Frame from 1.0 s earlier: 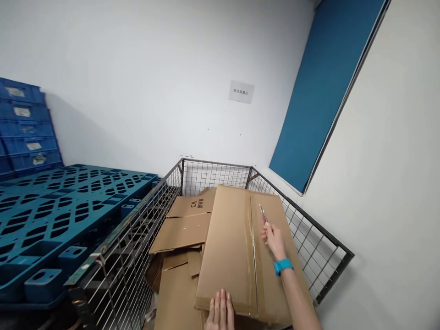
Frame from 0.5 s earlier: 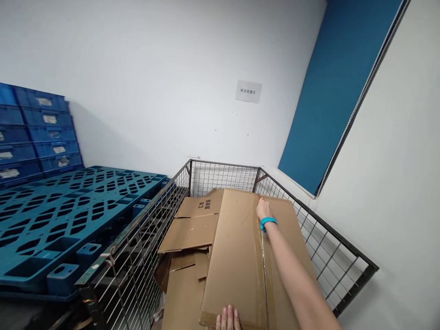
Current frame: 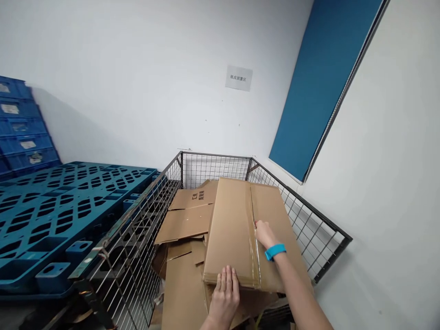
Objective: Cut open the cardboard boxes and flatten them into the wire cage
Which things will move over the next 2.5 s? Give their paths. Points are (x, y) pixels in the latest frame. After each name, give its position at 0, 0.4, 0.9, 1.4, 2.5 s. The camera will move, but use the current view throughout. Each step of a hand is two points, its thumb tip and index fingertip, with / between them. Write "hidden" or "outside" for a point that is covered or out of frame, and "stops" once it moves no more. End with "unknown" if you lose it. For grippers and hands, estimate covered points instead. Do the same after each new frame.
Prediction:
red utility knife: (256, 225) (266, 284) (267, 237) (262, 246) hidden
taped cardboard box: (247, 234) (251, 231) (248, 232) (244, 238) (240, 226)
left hand: (232, 285)/(233, 270) (232, 280)/(234, 267) (228, 283)/(229, 271) (254, 292)/(251, 267) (258, 258)/(245, 260)
right hand: (259, 230)/(257, 230) (285, 314)/(271, 292) (261, 251)/(267, 243) (260, 263)/(261, 258) unknown

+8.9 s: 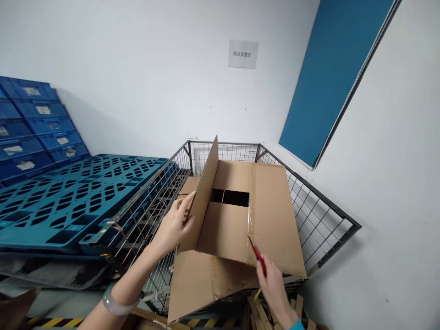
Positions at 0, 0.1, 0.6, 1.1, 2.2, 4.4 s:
red utility knife: (258, 255) (252, 268) (260, 269) (314, 271) hidden (297, 176)
taped cardboard box: (239, 215) (241, 217) (246, 211) (247, 209) (242, 230) (262, 241)
left hand: (194, 213)/(196, 192) (198, 211)/(198, 189) (204, 201)/(205, 187) (208, 204)/(209, 189) (192, 253)/(201, 242) (257, 266)/(270, 255)
right hand: (259, 259)/(255, 254) (254, 277)/(254, 265) (264, 283)/(267, 269) (305, 276)/(297, 266) unknown

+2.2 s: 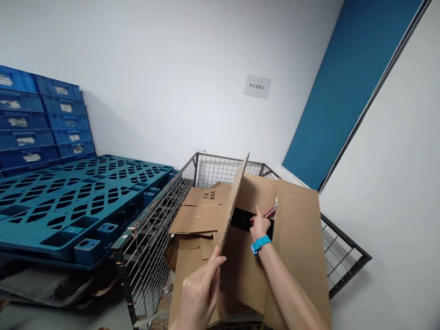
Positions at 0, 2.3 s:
taped cardboard box: (265, 247) (278, 262)
left hand: (214, 267)/(223, 256) (273, 289)/(286, 278)

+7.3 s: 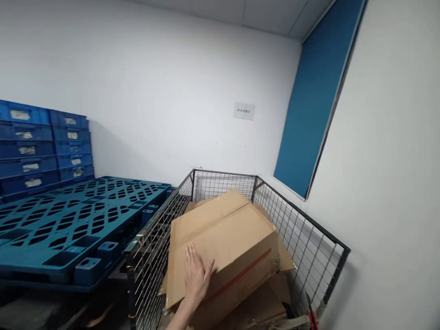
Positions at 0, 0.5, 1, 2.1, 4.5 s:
taped cardboard box: (221, 252) (228, 247) (229, 242) (234, 249) (256, 272)
left hand: (209, 257)/(192, 246) (243, 280)/(232, 260) (234, 276)/(230, 260) (258, 299)/(240, 268) (270, 279)/(260, 257)

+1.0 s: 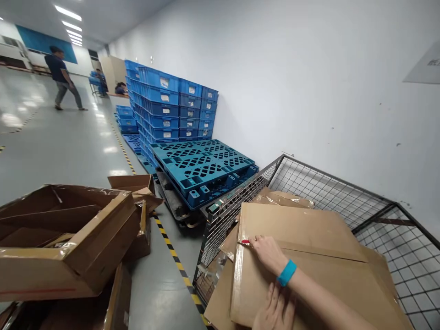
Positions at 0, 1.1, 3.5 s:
taped cardboard box: (302, 270) (306, 285) outside
left hand: (293, 315)/(296, 294) outside/(307, 320) outside

